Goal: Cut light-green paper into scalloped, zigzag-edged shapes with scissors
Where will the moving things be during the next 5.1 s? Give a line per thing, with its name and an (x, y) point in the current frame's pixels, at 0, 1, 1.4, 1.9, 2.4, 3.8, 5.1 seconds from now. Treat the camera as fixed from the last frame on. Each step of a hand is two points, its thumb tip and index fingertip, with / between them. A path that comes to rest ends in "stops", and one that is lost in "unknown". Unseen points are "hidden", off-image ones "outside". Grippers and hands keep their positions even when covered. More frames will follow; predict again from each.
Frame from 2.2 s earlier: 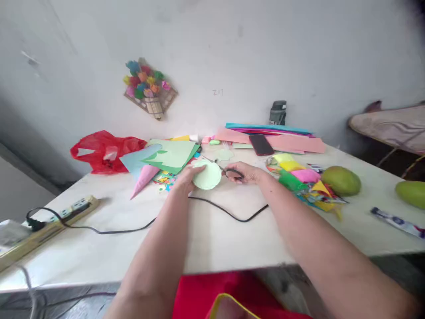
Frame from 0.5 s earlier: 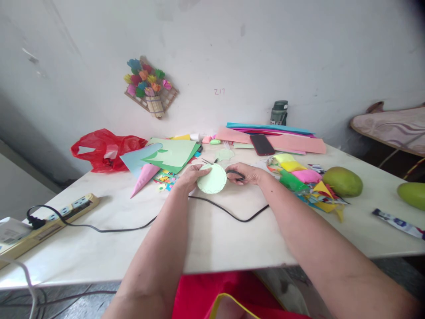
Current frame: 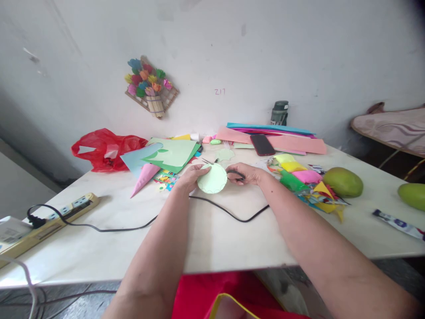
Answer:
light-green paper circle: (212, 179) (213, 179) (214, 178) (214, 178) (214, 177) (213, 165) (203, 160)
black-handled scissors: (227, 172) (227, 172) (227, 172) (225, 171) (227, 164) (233, 155) (226, 170)
left hand: (211, 169)/(213, 169) (212, 169)/(213, 169) (211, 168)/(214, 168) (212, 167)/(215, 167) (212, 170)/(211, 169) (206, 160)/(209, 159) (207, 163)/(203, 155)
right hand: (232, 178)/(231, 177) (230, 178)/(228, 177) (231, 178)/(229, 176) (229, 178)/(229, 177) (226, 172)/(229, 172) (224, 161)/(229, 155) (225, 176)/(230, 179)

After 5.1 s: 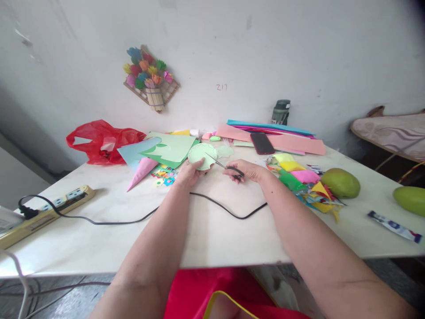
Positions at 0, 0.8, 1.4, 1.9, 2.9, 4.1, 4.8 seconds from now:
light-green paper circle: (202, 156) (202, 157) (203, 157) (202, 156) (203, 157) (205, 175) (205, 178)
left hand: (206, 160)/(202, 151) (206, 160)/(203, 151) (205, 160)/(202, 151) (205, 160)/(201, 150) (206, 160)/(202, 150) (207, 165)/(205, 164) (209, 170)/(209, 167)

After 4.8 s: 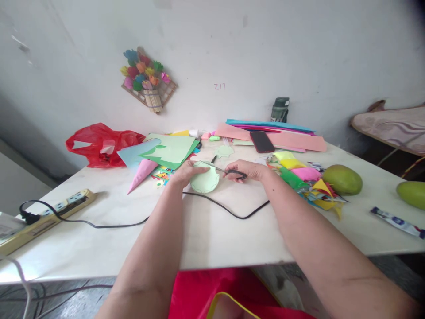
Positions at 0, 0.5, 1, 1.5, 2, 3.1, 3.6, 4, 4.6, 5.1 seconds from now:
light-green paper circle: (205, 178) (205, 178) (205, 178) (206, 178) (206, 177) (210, 177) (211, 178) (212, 178) stops
right hand: (228, 179)/(224, 179) (227, 178)/(224, 178) (231, 178)/(225, 178) (231, 177)/(225, 178) (230, 176)/(225, 177) (231, 177)/(228, 176) (229, 177)/(233, 174) (228, 175)/(233, 174) (229, 175)/(227, 175) (224, 173)/(226, 175)

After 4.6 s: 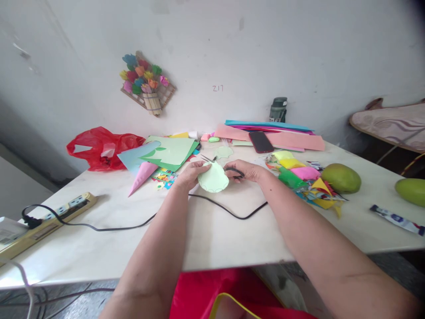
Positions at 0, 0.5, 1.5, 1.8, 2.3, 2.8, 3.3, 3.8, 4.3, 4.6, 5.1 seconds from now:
light-green paper circle: (214, 178) (214, 177) (212, 177) (213, 178) (213, 178) (209, 166) (211, 170) (211, 167) (204, 164) stops
black-handled scissors: (226, 170) (225, 169) (223, 171) (229, 158) (225, 156) (233, 151) (231, 153) (227, 153) (228, 159) (229, 163) (226, 168)
left hand: (211, 166)/(212, 167) (211, 166)/(211, 168) (211, 165)/(210, 168) (212, 166)/(210, 167) (215, 166)/(214, 164) (210, 164)/(209, 159) (212, 167)/(213, 165) (209, 164)/(210, 162) (204, 161)/(204, 157) stops
right hand: (228, 176)/(227, 176) (224, 174)/(226, 176) (218, 177)/(226, 177) (224, 168)/(226, 167) (221, 170)/(221, 161) (224, 156)/(227, 153) (226, 164)/(226, 155) (222, 165)/(223, 156) (224, 162)/(228, 166) (228, 167)/(230, 172) (226, 174)/(228, 177)

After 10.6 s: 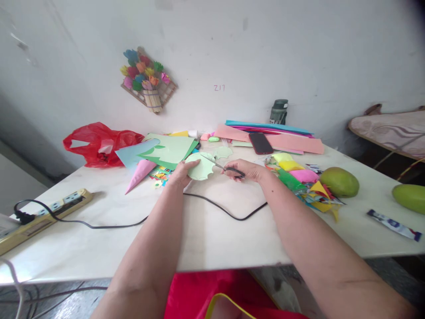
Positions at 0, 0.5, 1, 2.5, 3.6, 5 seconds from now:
light-green paper circle: (200, 167) (202, 167) (205, 171) (204, 178) stops
left hand: (201, 161)/(200, 159) (201, 163)/(201, 161) (199, 163)/(202, 163) (207, 168)/(208, 168) stops

